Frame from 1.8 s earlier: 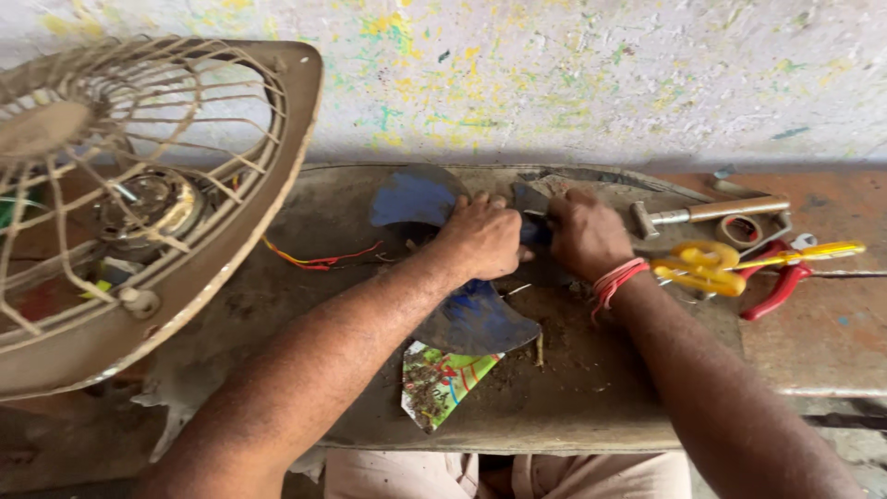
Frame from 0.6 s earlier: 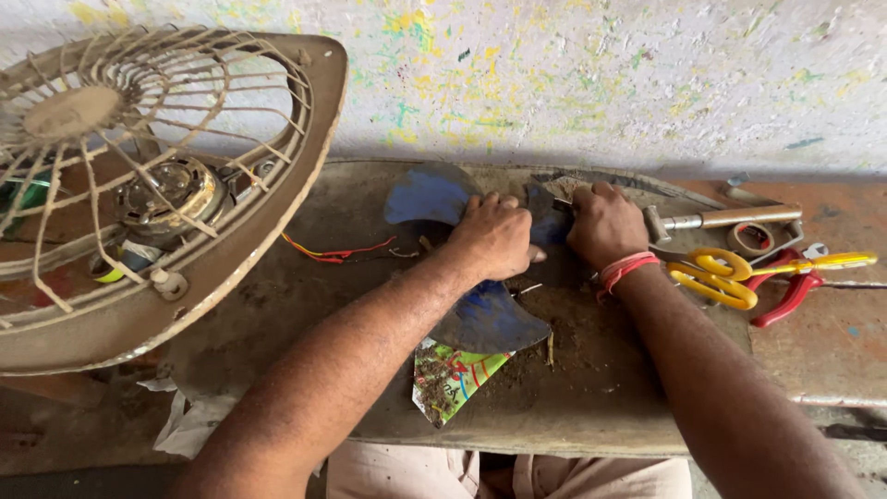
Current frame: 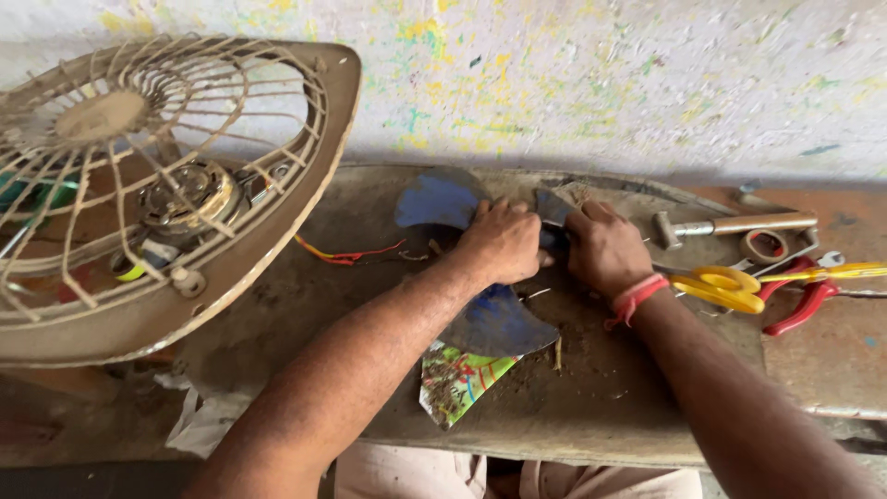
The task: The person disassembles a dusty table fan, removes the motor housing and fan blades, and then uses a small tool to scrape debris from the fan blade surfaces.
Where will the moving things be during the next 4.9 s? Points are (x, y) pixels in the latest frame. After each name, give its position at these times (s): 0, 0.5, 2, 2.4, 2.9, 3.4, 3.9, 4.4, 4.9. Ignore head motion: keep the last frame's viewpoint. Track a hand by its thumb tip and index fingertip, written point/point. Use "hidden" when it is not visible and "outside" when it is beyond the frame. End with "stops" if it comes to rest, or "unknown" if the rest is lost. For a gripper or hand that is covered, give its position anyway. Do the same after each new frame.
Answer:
yellow-handled scissors: (671, 274) (663, 246) (666, 254) (669, 290) (663, 268) (652, 234) (647, 237) (651, 283) (650, 283)
left hand: (548, 264)/(522, 231) (550, 266)/(524, 229) (548, 263)/(522, 228) (535, 261)/(520, 230) (544, 266)/(518, 230) (552, 267)/(519, 231) (552, 267)/(519, 230) (529, 275)/(510, 226) (528, 272)/(509, 226)
right hand: (575, 227)/(573, 217) (576, 217)/(574, 208) (570, 220)/(565, 213) (569, 236)/(568, 232) (563, 228)/(560, 217) (555, 205)/(552, 198) (554, 210)/(546, 199) (551, 229)/(541, 213) (553, 241)/(551, 225)

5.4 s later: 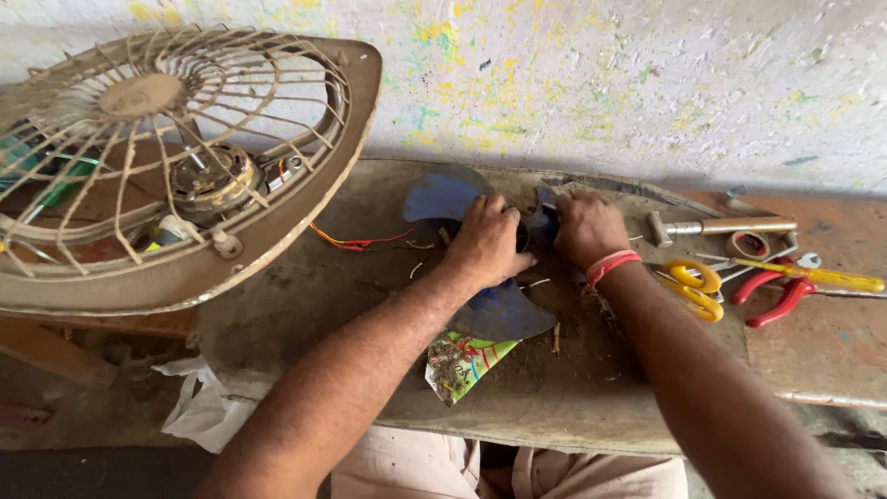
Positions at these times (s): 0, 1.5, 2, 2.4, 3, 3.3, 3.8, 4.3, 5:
yellow-handled scissors: (654, 274) (682, 250) (639, 230) (633, 231) (648, 236) (646, 231) (648, 237) (649, 262) (651, 246)
left hand: (530, 266)/(511, 222) (499, 250)/(526, 213) (493, 259)/(519, 225) (490, 258)/(517, 225) (493, 256)/(519, 223) (493, 257)/(520, 225) (496, 256)/(522, 224) (493, 256)/(521, 223) (500, 239)/(521, 221)
right hand: (556, 237)/(557, 224) (580, 256)/(568, 243) (560, 266)/(545, 253) (569, 254)/(561, 253) (574, 277)/(564, 268) (567, 260)/(565, 255) (549, 281)/(529, 259) (553, 297)/(539, 278) (555, 275)/(546, 264)

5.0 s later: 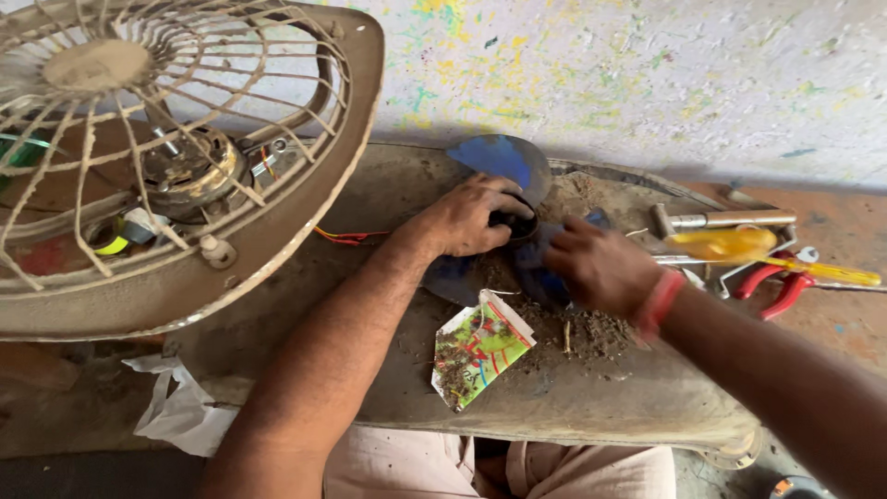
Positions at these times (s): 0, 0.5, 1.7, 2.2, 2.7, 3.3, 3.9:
blue three-blade fan propeller: (510, 226) (510, 227) (510, 227) (517, 225) (487, 221) stops
yellow-handled scissors: (665, 247) (679, 262) (680, 276) (701, 287) (750, 319) (707, 281) (712, 298)
left hand: (503, 236)/(524, 217) (503, 234)/(522, 218) (511, 253)/(526, 216) (512, 251)/(528, 215) (493, 244)/(494, 204) (546, 245)/(537, 193) (544, 251)/(533, 208)
right hand: (562, 276)/(552, 264) (581, 298)/(580, 293) (609, 271)/(605, 275) (610, 299)/(607, 294) (653, 288)/(655, 278) (611, 238)/(614, 230) (615, 263)/(605, 235)

